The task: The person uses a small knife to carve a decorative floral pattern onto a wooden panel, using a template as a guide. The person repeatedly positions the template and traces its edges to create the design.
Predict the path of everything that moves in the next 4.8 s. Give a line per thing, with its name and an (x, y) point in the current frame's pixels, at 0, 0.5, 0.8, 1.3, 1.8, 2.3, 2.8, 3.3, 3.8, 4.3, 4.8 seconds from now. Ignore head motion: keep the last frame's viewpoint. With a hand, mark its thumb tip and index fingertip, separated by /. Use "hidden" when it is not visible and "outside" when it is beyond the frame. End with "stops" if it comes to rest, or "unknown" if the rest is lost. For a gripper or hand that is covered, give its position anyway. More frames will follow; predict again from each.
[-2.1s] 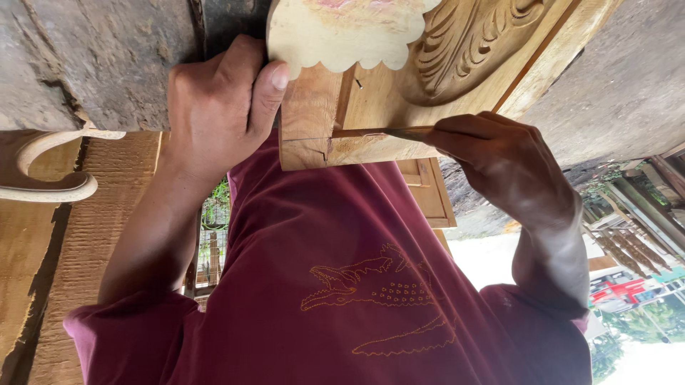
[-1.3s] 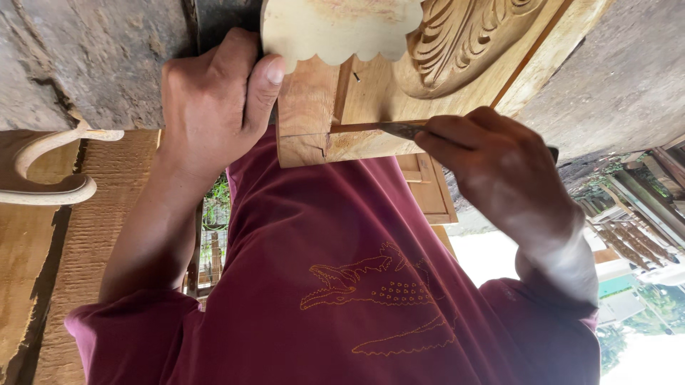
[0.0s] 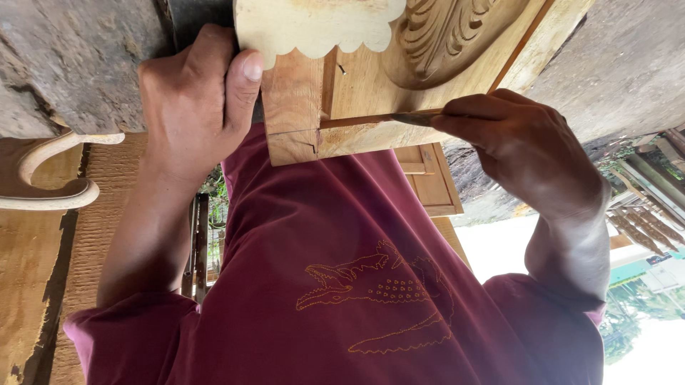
small knife with dark handle: (437, 121) (438, 93) (398, 22) (414, 33) (425, 124) (439, 118) (402, 133) (435, 125) (413, 130) (422, 58) (428, 48)
left hand: (252, 57)/(233, 71) (256, 61)/(229, 74) (251, 62)/(225, 75) (243, 62)/(219, 75) (244, 60)/(225, 72) (242, 57)/(222, 66) (241, 61)/(223, 70) (250, 62)/(226, 74) (249, 57)/(219, 73) stops
right hand: (472, 125)/(436, 126) (451, 94)/(445, 92) (434, 40)/(413, 30) (415, 47)/(407, 31) (443, 138)/(436, 121) (445, 132)/(443, 110) (418, 143)/(410, 123) (445, 136)/(433, 117) (429, 144)/(418, 125) (426, 71)/(423, 58) (446, 62)/(440, 47)

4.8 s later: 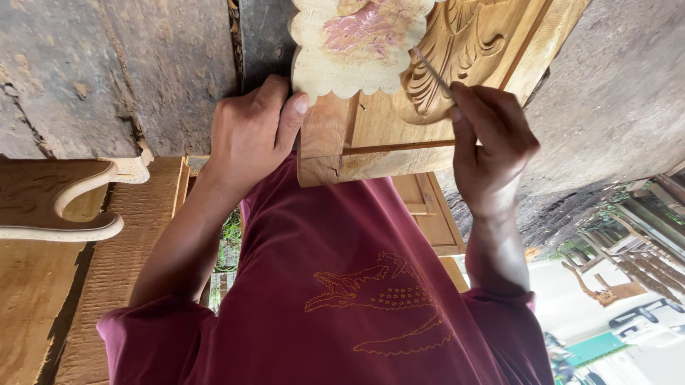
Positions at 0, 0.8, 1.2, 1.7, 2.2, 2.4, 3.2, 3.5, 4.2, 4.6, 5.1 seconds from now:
small knife with dark handle: (444, 87) (419, 78) (435, 60) (427, 152) (436, 145) (438, 147) (444, 151) (449, 149) (436, 149) (452, 149) (440, 148)
right hand: (458, 97)/(453, 86) (436, 94)/(427, 78) (458, 74)/(447, 54) (442, 154)/(436, 150) (443, 152)/(438, 148) (449, 151)/(441, 147) (461, 162)/(445, 155) (460, 160)/(448, 153) (454, 157)/(442, 151) (465, 154)/(453, 151) (463, 152)/(446, 148)

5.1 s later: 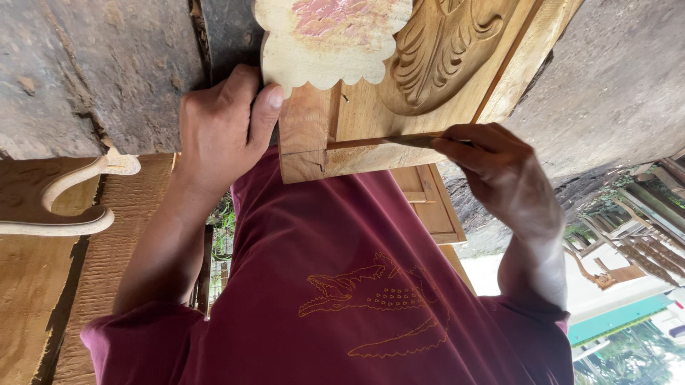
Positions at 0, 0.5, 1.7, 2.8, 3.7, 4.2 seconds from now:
small knife with dark handle: (432, 142) (423, 150) (405, 144) (408, 143) (443, 142) (442, 141)
right hand: (457, 146)/(439, 142) (454, 151)/(431, 150) (428, 151)/(408, 148) (435, 149)/(415, 146) (466, 142)/(444, 141) (464, 145)/(445, 141)

